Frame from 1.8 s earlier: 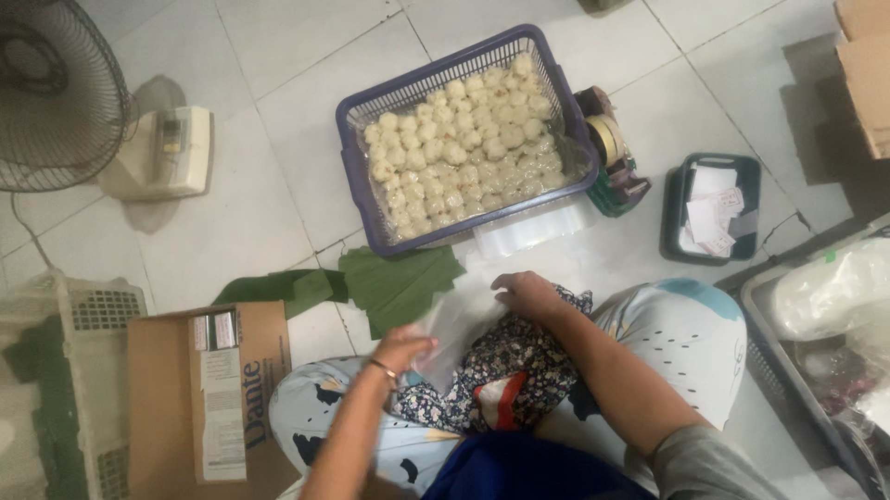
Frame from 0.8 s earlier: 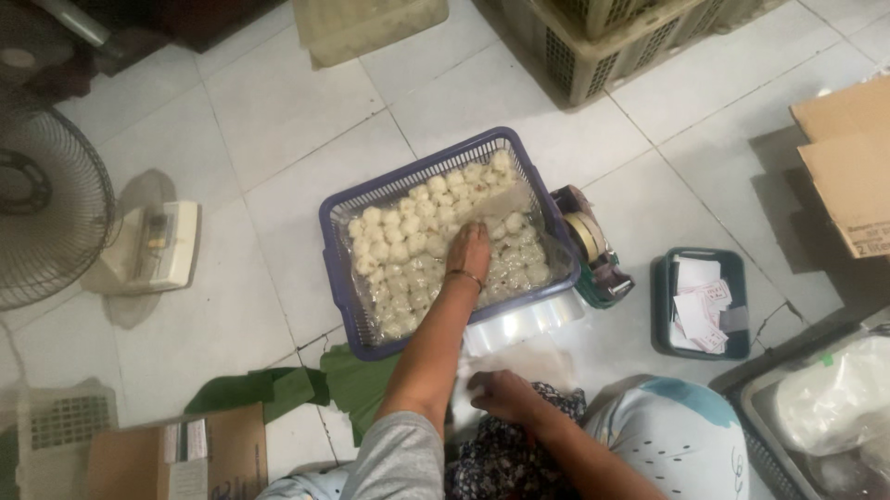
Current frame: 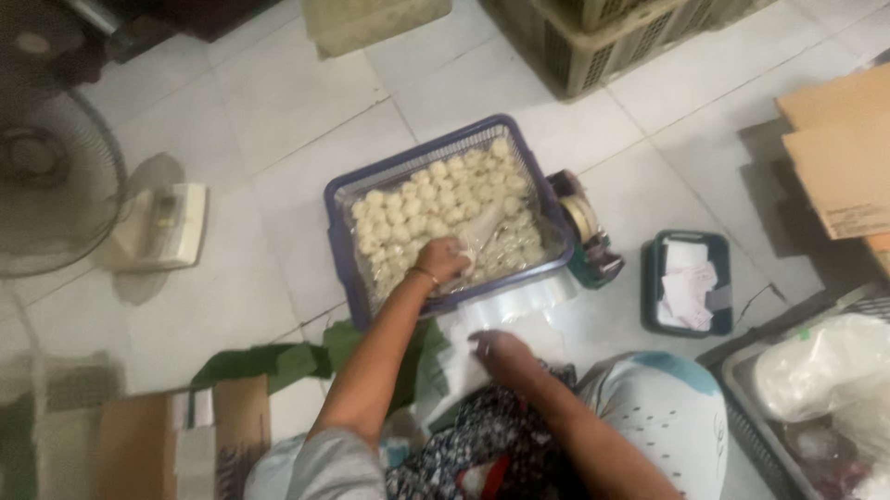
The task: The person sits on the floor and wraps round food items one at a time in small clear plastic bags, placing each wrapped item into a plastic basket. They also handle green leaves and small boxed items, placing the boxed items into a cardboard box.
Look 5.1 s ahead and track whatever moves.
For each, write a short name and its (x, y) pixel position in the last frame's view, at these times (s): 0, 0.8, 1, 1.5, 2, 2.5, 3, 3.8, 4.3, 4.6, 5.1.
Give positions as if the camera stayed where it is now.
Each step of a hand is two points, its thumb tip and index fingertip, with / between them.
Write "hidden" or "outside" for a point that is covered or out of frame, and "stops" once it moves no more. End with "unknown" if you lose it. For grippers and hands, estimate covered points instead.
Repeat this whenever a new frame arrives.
clear plastic sheet: (477, 233) (442, 362) (409, 356) (402, 375) (441, 372) (458, 374) (457, 367) (481, 367) (412, 401) (403, 409) hidden
white rice ball: (466, 257) (426, 376) (415, 380) (389, 389) (444, 376) hidden hidden (490, 368) (422, 393) (405, 402) hidden
green banana leaf wrapper: hidden hidden hidden hidden hidden hidden hidden (404, 377) (388, 432) (383, 437) (401, 387)
left hand: (473, 264)/(470, 254) (392, 379)/(407, 335) (363, 382)/(411, 340) (414, 377)/(399, 357) (445, 371)/(425, 340) (472, 376)/(468, 352) (459, 364)/(470, 356) (379, 376)/(371, 375) (350, 405)/(384, 406) (351, 403)/(402, 373) (402, 406)/(396, 368)
right hand: (472, 353)/(469, 338) (427, 395)/(432, 354) (408, 424)/(395, 398) (412, 415)/(412, 364) (441, 402)/(458, 335) (485, 365)/(470, 349) (457, 402)/(468, 347) (490, 377)/(488, 359) (430, 397)/(425, 374) (405, 415)/(407, 389) (413, 415)/(416, 375)

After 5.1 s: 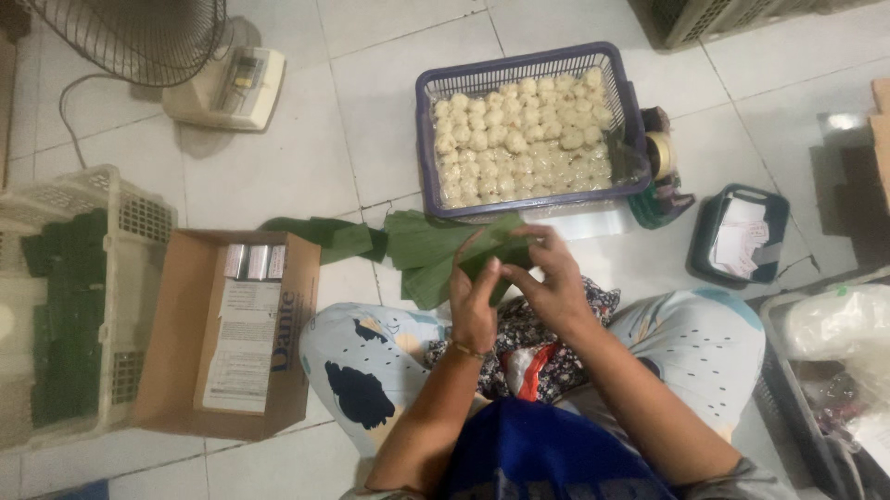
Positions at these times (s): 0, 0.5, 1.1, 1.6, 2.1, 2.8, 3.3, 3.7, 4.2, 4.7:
green banana leaf wrapper: (494, 249) (494, 252) (530, 273) (581, 235) (574, 232) (564, 237) (531, 247) (525, 253) (478, 287) (495, 293)
small clear plastic wrapper: hidden hidden hidden (543, 240) (494, 247) (510, 251) (526, 253) (525, 256) (508, 273) (493, 289)
left hand: (493, 264)/(486, 236) (498, 269)/(477, 229) (499, 264)/(493, 261) (536, 233)/(524, 236) (488, 232)/(484, 230) (500, 236)/(497, 236) (497, 234)/(507, 240) (525, 253)/(525, 239) (502, 277)/(487, 259) (508, 287)/(494, 265)
right hand: (503, 271)/(511, 240) (507, 274)/(507, 251) (540, 269)/(547, 257) (581, 232)/(589, 221) (577, 228)/(588, 214) (564, 233)/(577, 215) (546, 250)/(553, 235) (555, 246)/(542, 244) (620, 242)/(620, 239) (719, 247)/(734, 248)

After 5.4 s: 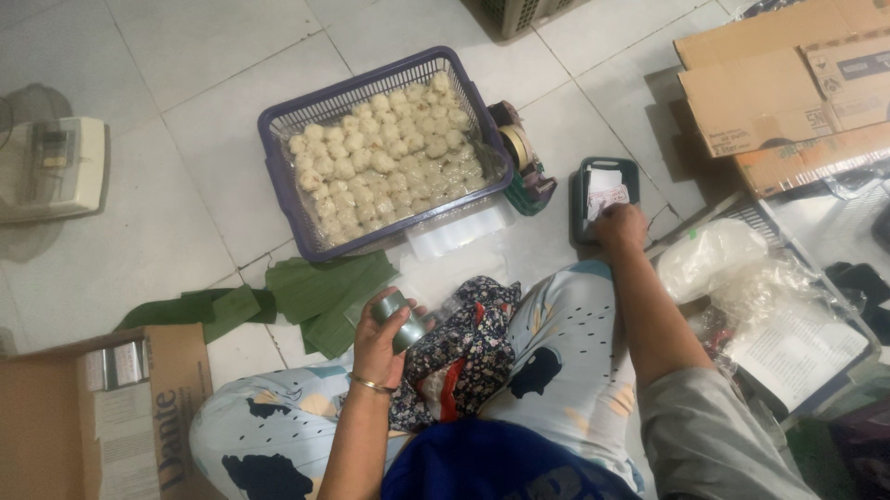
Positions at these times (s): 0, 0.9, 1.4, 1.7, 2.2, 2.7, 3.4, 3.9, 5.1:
green banana leaf wrapper: (399, 321) (403, 319) (379, 328) (373, 323) (374, 322) (347, 320) (420, 313) (414, 307) (401, 306)
small clear plastic wrapper: (398, 321) (403, 319) (379, 328) (373, 323) (374, 322) (347, 320) (420, 313) (414, 307) hidden
white printed paper label: hidden (603, 206) (407, 309) (391, 310) (400, 306) (359, 320) hidden hidden hidden
left hand: (407, 312)/(395, 291) (412, 311)/(400, 288) (388, 326)/(371, 293) (384, 321)/(365, 288) (376, 319)/(366, 286) (367, 301)/(349, 288) (397, 302)/(404, 300) (388, 296)/(391, 295) (402, 320)/(393, 312)
right hand: (597, 211)/(602, 210) (607, 198)/(606, 192) (416, 299)/(411, 287) (401, 305)/(399, 294) (414, 291)/(408, 283) (376, 342)/(368, 296) (557, 170)/(556, 167) (554, 185)/(550, 186) (413, 312)/(401, 287)

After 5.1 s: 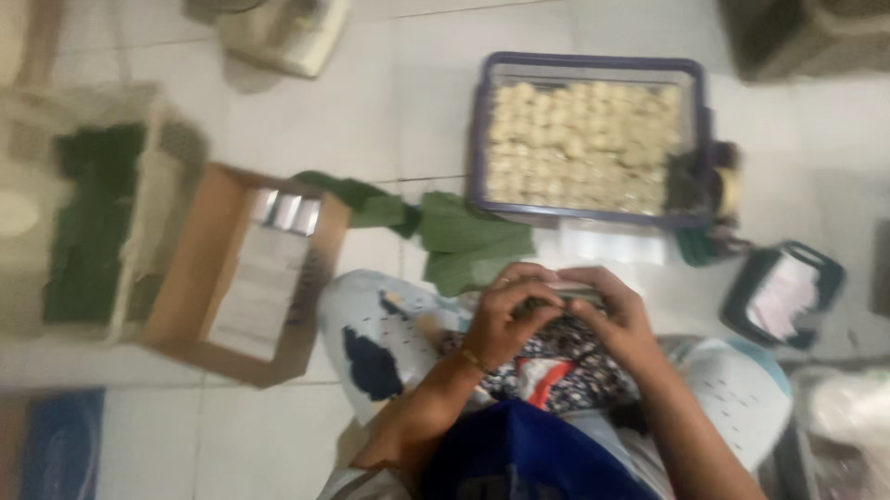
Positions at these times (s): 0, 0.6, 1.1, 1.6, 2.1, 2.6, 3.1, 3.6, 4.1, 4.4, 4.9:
green banana leaf wrapper: (563, 294) (260, 207) (256, 199) (255, 200) stops
clear plastic sheet: hidden hidden hidden hidden hidden (503, 265) (532, 284) (535, 317) (515, 160) (720, 29) (623, 158)
left hand: (564, 308)/(559, 296) (286, 218)/(258, 214) (261, 207)/(245, 193) (293, 205)/(252, 197) (374, 187)/(369, 179) (486, 280)/(474, 266) (523, 301)/(524, 291) (498, 280)/(493, 275) (497, 147)/(495, 137) (668, 75)/(724, 54) (620, 171)/(619, 171)
right hand: (567, 305)/(565, 276) (489, 279)/(496, 237) (476, 305)/(482, 279) (479, 314)/(479, 290) (627, 285)/(635, 278) (607, 272)/(609, 273) (587, 263)/(581, 261) (558, 289)/(543, 284) (560, 273)/(553, 272) (553, 272)/(547, 270) (533, 278)/(531, 277)

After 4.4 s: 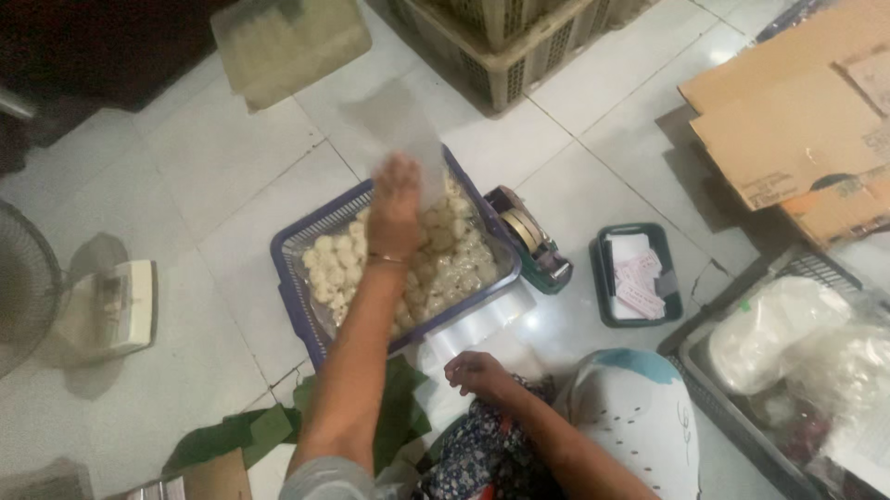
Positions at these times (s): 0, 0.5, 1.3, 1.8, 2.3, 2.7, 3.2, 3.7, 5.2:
clear plastic sheet: (396, 136) (448, 229) (418, 334) (380, 413) (338, 449) (355, 438) (433, 425) (451, 394) (485, 376)
white rice ball: hidden hidden (417, 345) (374, 417) (330, 471) (349, 465) (443, 430) (460, 395) (495, 374)
green banana leaf wrapper: hidden hidden hidden hidden hidden hidden hidden (389, 402) (370, 432)
left hand: (390, 188)/(415, 150) (452, 241)/(453, 239) (410, 344)/(404, 322) (338, 457)/(343, 419) (326, 485)/(300, 435) (381, 454)/(360, 420) (434, 406)/(427, 391) (391, 429)/(362, 419) (347, 436)/(342, 439)
right hand: (449, 376)/(447, 372) (439, 389)/(442, 384) (438, 371)/(441, 341) (374, 442)/(378, 409) (350, 476)/(350, 455) outside/(359, 454) (440, 422)/(435, 405) (458, 397)/(451, 384) (494, 381)/(493, 360)

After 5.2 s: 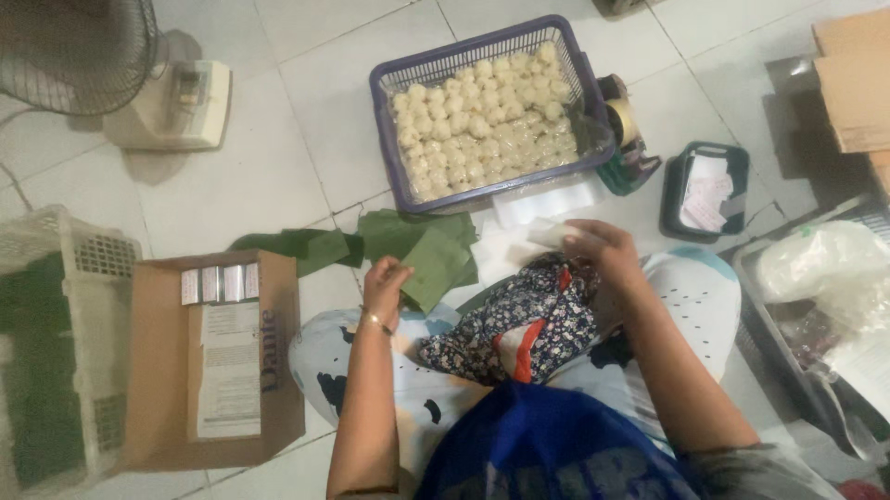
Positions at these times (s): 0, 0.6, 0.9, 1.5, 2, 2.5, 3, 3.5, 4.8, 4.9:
clear plastic sheet: (559, 236) (511, 251) (459, 262) hidden hidden hidden hidden hidden hidden hidden
white rice ball: (569, 236) (524, 247) (459, 260) hidden hidden hidden hidden hidden hidden hidden
green banana leaf wrapper: (430, 268) (410, 270) (423, 289) (464, 252) (471, 241) (490, 261) (541, 215) (533, 214) (479, 241) (478, 250)
small clear plastic wrapper: hidden hidden hidden hidden hidden hidden (508, 218) (495, 223) (482, 248) (482, 254)
left hand: (409, 265)/(404, 267) (391, 265)/(390, 256) (407, 236)/(459, 247) (460, 253)/(443, 237) (470, 266)/(448, 218) (485, 259)/(466, 244) (508, 209)/(493, 214) (476, 219)/(476, 214) (493, 248)/(479, 229) (495, 255)/(478, 235)
right hand: (570, 239)/(568, 226) (511, 250)/(515, 234) (469, 261)/(465, 247) (474, 277)/(464, 260) (482, 269)/(481, 232) (498, 266)/(504, 248) (545, 209)/(558, 196) (533, 208)/(546, 191) (506, 241)/(502, 228) (503, 255)/(501, 244)

